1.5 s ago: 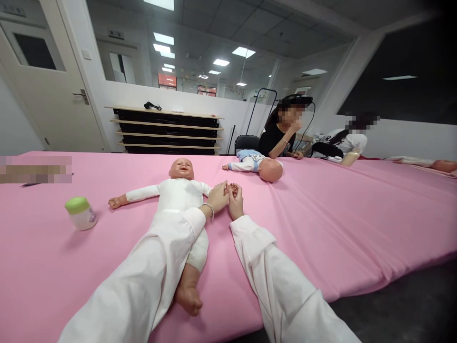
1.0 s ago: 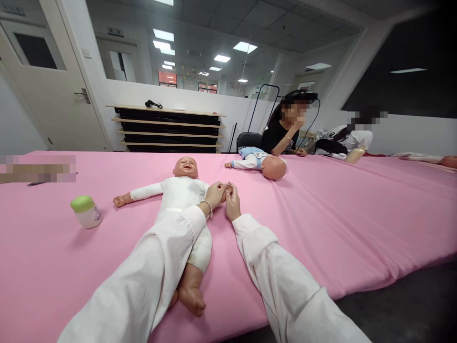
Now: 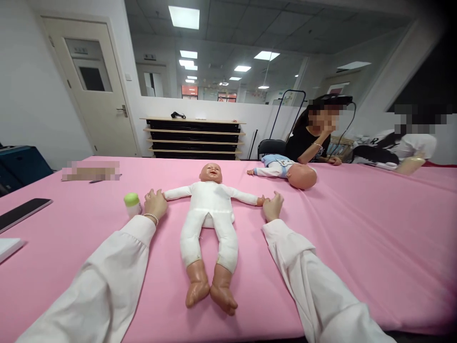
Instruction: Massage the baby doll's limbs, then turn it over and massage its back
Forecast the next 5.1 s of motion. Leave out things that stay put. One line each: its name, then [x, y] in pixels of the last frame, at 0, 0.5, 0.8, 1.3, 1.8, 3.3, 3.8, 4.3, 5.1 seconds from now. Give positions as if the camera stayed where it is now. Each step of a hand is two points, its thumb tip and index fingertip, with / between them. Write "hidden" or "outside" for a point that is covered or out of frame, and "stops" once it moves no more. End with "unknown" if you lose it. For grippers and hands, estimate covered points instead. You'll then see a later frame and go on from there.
left hand: [162, 199]/[160, 190] [173, 198]/[171, 186] [170, 191]/[168, 187] [163, 193]/[166, 192] [162, 196]/[156, 194] unknown
right hand: [268, 198]/[271, 190] [177, 178]/[172, 167] [171, 190]/[168, 190] [171, 197]/[169, 191] [189, 311]/[177, 275] [191, 281]/[179, 281] unknown

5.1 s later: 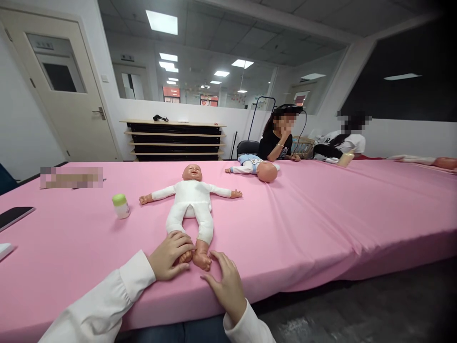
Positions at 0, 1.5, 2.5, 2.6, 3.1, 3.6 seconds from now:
left hand: [191, 267]/[197, 251] [221, 226]/[226, 235] [226, 244]/[231, 233] [226, 246]/[230, 234] [225, 233]/[226, 235] [225, 232]/[219, 236]
right hand: [203, 272]/[207, 255] [214, 243]/[221, 224] [230, 229]/[223, 225] [232, 227]/[223, 227] [224, 238]/[225, 226] [217, 241]/[219, 224]

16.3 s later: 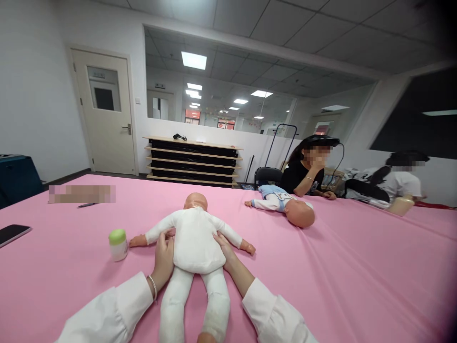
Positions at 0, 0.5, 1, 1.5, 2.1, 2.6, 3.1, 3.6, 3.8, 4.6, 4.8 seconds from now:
small white bottle with green cap: [119, 245] [119, 245] [119, 245] [119, 245] [136, 235] [180, 261] [166, 245] [132, 242] stops
left hand: [175, 234]/[176, 228] [187, 248]/[196, 238] [181, 257]/[186, 240] [163, 246]/[159, 229] [142, 239]/[129, 224] [183, 270]/[194, 264] [167, 253]/[166, 236] [144, 242]/[122, 228] [183, 280]/[192, 258] [187, 261]/[200, 248] [190, 227]/[198, 215]

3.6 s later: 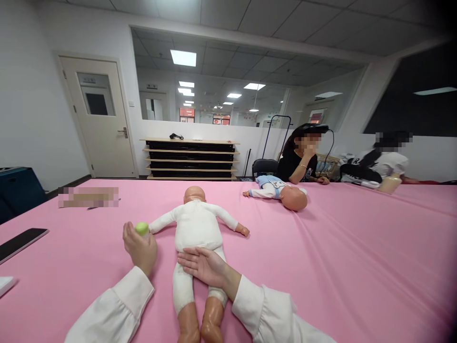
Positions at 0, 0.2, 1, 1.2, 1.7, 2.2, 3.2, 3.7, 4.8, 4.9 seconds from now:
left hand: [153, 232]/[133, 221] [190, 258]/[196, 239] [192, 242]/[203, 231] [193, 215]/[199, 205] [191, 215]/[190, 207] [176, 213]/[173, 204] [183, 216]/[183, 206] [175, 218]/[175, 213] [197, 239]/[203, 229] [193, 236]/[198, 227]
right hand: [195, 247]/[185, 251] [201, 239]/[184, 247] [211, 214]/[202, 211] [206, 201]/[200, 194] [202, 214]/[197, 207] [221, 212]/[218, 205] [217, 218]/[213, 208] [225, 221]/[223, 211] [207, 238]/[201, 228] [211, 234]/[208, 225]

